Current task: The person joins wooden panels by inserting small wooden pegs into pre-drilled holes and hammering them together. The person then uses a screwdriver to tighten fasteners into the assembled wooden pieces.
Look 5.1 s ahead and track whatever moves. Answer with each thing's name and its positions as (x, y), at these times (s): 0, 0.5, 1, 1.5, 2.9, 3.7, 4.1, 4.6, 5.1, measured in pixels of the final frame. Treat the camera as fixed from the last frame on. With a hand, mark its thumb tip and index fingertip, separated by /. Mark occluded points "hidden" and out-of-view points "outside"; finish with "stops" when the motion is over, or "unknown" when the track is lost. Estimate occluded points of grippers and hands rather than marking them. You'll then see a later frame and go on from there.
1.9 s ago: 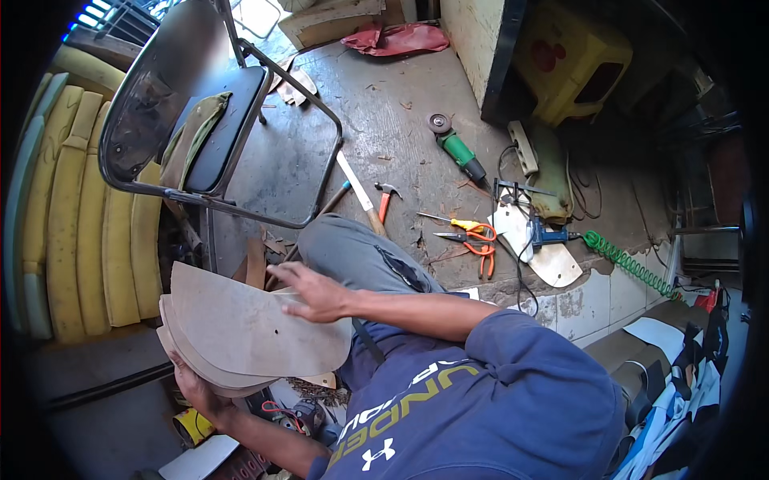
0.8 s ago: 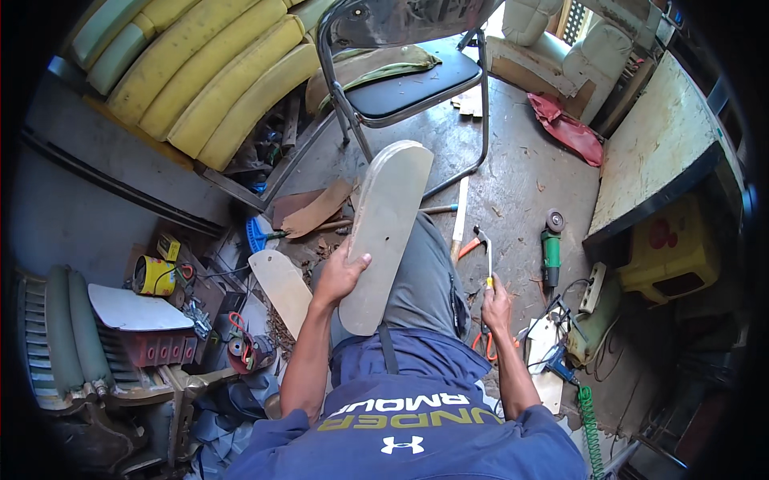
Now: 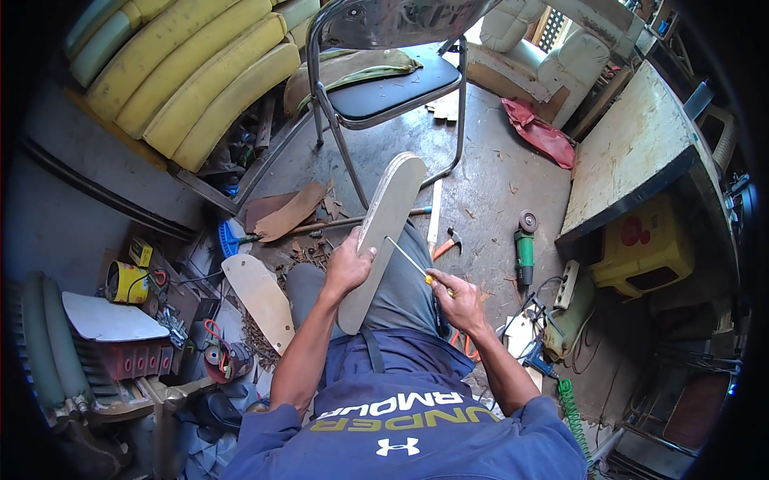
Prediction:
stack of plywood panels: (381, 240) (394, 242) (390, 241) (392, 247) (431, 272) (414, 270) (409, 247) (566, 318) (604, 384)
plywood panel with brown tip: hidden hidden hidden hidden (427, 264) (410, 253) (363, 252) (342, 254) (318, 208)
yellow-handled screwdriver: (424, 274) (430, 281) (425, 278) (431, 286) (492, 260) (457, 250) (462, 245) (573, 354) (519, 263)
left hand: (371, 250)/(364, 228) (385, 257)/(379, 234) (387, 253)/(379, 234) (381, 228)/(392, 238) (406, 252)/(396, 244) (370, 235)/(373, 246) (326, 238)/(353, 235) (301, 252)/(318, 249) (268, 225)/(285, 210)
right hand: (434, 284)/(430, 272) (441, 291)/(436, 281) (437, 293)/(439, 279) (443, 294)/(439, 284) (468, 258)/(472, 262) (457, 258)/(435, 243) (423, 259)/(438, 255) (588, 348)/(586, 351) (508, 268)/(507, 268)

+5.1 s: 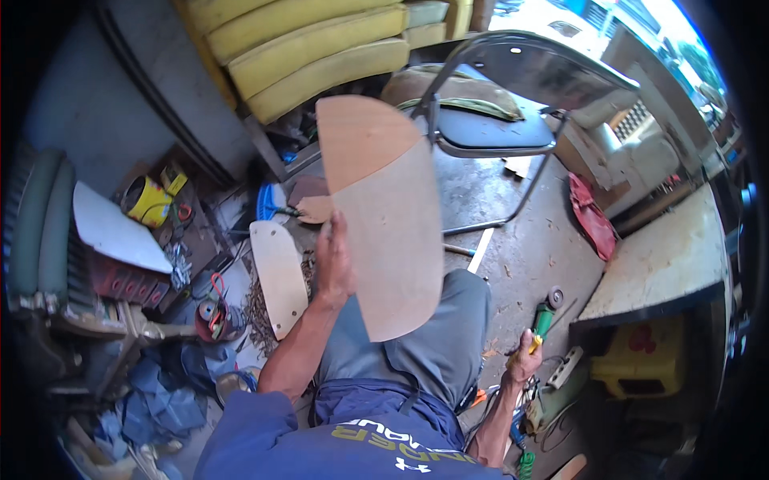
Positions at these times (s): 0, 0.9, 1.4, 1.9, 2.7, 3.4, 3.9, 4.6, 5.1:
plywood panel with brown tip: (384, 218) (392, 323) (381, 317) (381, 317) (411, 354) hidden hidden hidden hidden
pale plywood panel with metal fasteners: (279, 276) (280, 283) (304, 298) (404, 317) (390, 323) (373, 352) (368, 344) (356, 338) (355, 338)
yellow-handled screwdriver: (541, 336) (451, 306) (427, 316) (460, 344) (463, 354) (446, 359) (444, 345) (429, 328) (428, 330)
left hand: (334, 216)/(351, 207) (273, 299)/(270, 300) (310, 326)/(343, 338) (322, 314)/(341, 317) (317, 311)/(315, 305) (315, 379)/(299, 353) (310, 381)/(295, 351) (302, 379)/(283, 351) (300, 372)/(284, 353)
right hand: (527, 337)/(525, 336) (446, 316)/(446, 305) (412, 320)/(414, 309) (447, 336)/(444, 341) (449, 350)/(451, 346) (435, 358)/(436, 355) (430, 344)/(431, 339) (415, 334)/(417, 326) (416, 334)/(418, 328)

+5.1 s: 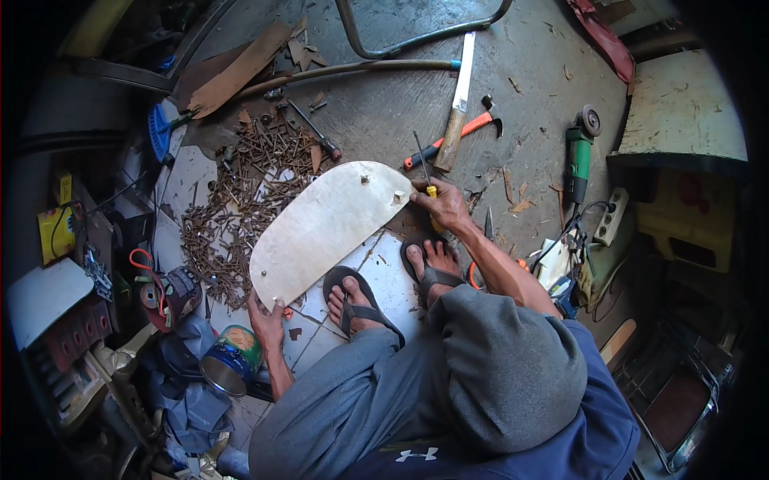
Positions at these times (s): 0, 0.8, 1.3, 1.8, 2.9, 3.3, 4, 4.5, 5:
pale plywood panel with metal fasteners: (328, 232) (323, 251) (317, 258) (328, 256) (331, 260) (332, 260) (330, 264) (325, 258) (326, 264)
yellow-handled screwdriver: (429, 185) (411, 197) (394, 204) (400, 204) (451, 235) (451, 235) (451, 235) (470, 191) (474, 173)
orange-handled scissors: (485, 248) (485, 248) (485, 248) (485, 248) (485, 248) (485, 248) (483, 252) (508, 243) (419, 251)
black power cord: (543, 252) (543, 252) (543, 252) (543, 252) (532, 293) (523, 313) (546, 251) stops
left hand: (282, 303)/(255, 286) (287, 323)/(263, 314) (277, 310)/(252, 301) (361, 208)/(353, 193) (351, 207)/(357, 190) (350, 208)/(365, 192) (358, 208)/(367, 193) (368, 208)/(376, 193) (367, 208)/(375, 193)
right hand: (414, 196)/(414, 186) (403, 212)/(403, 200) (398, 217)/(401, 207) (398, 217)/(401, 208) (521, 294)/(520, 292) (504, 327)/(503, 325) (483, 276)/(492, 257) (494, 250)/(514, 246) (411, 237)/(413, 267)

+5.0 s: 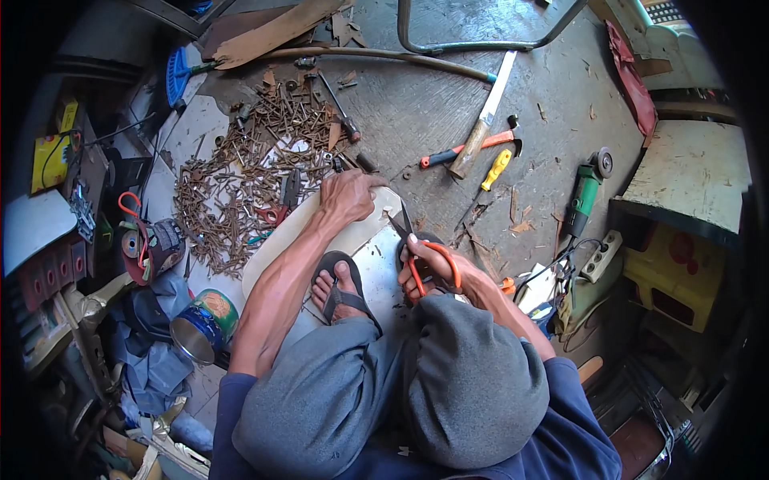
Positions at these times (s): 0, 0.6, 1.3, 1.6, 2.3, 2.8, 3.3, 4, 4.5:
plywood panel with brown tip: hidden hidden (300, 247) (239, 150) (251, 155) (250, 127) (304, 157) (355, 187) (338, 217)
pale plywood panel with metal fasteners: (318, 246) (317, 246) (306, 250) (233, 172) (231, 196) (253, 246) (326, 248) (331, 256) (297, 299)
orange-handled scissors: (417, 250) (415, 239) (382, 230) (306, 177) (325, 198) (458, 230) (476, 234) stops
left hand: (371, 197)/(382, 183) (367, 195)/(372, 185) (336, 188)/(336, 174) (216, 145)/(207, 117) (234, 151)/(229, 116) (233, 156)/(227, 130) (335, 182)/(334, 160) (325, 202)/(316, 196) (313, 206)/(300, 181)
right hand: (413, 235)/(407, 264) (406, 219)/(403, 250) (364, 224)/(385, 244) (323, 145)/(283, 187) (310, 190)/(310, 190) (448, 235)/(453, 220) (408, 185)/(406, 169) (388, 209)/(380, 206) (384, 212)/(377, 209)

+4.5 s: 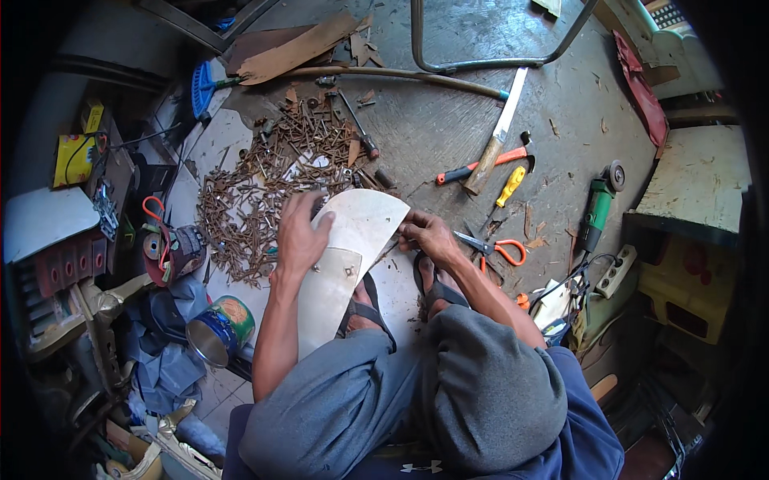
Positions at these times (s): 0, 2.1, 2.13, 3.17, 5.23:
plywood panel with brown tip: (358, 230) (288, 127) (285, 128) (260, 128) (323, 194)
orange-handled scissors: (491, 251) (401, 185) (394, 185) (431, 194) (518, 274)
left hand: (334, 218)/(322, 194) (260, 108)/(262, 66) (261, 107)/(263, 65) (219, 93)/(212, 63) (345, 252)/(363, 235)
right hand: (403, 227)/(396, 224) (381, 183)/(343, 151) (375, 187)/(346, 144) (422, 201)/(390, 162) (421, 251)/(392, 230)

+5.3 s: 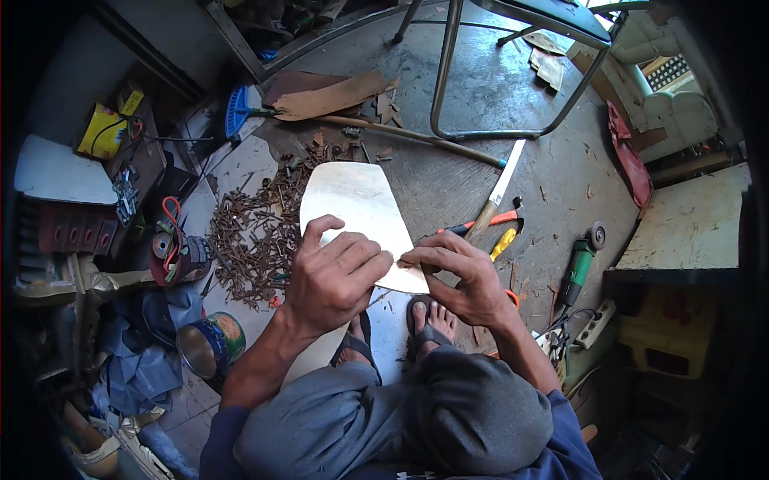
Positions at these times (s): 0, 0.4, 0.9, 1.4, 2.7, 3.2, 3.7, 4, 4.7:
plywood panel with brown tip: (354, 224) (409, 230) (371, 255) (375, 275) (395, 252) (394, 265) (417, 252) (447, 240) (436, 249)
orange-handled claw hammer: (483, 222) (483, 222) (483, 222) (483, 222) (483, 222) (523, 223) (507, 252) stops
left hand: (363, 271)/(384, 259) (376, 236)/(404, 222) (419, 200)/(409, 168) (409, 217)/(400, 192) (423, 187)/(412, 171) (405, 203)/(396, 197) (415, 184)/(400, 177) (415, 190)/(403, 180) (385, 193)/(383, 172)
right hand: (427, 279)/(407, 258) (441, 249)/(428, 223) (446, 203)/(432, 183) (431, 212)/(418, 201) (440, 195)/(446, 192) (477, 241)/(480, 240) (441, 227)/(445, 217) (476, 219)/(476, 210) (457, 218)/(454, 210)

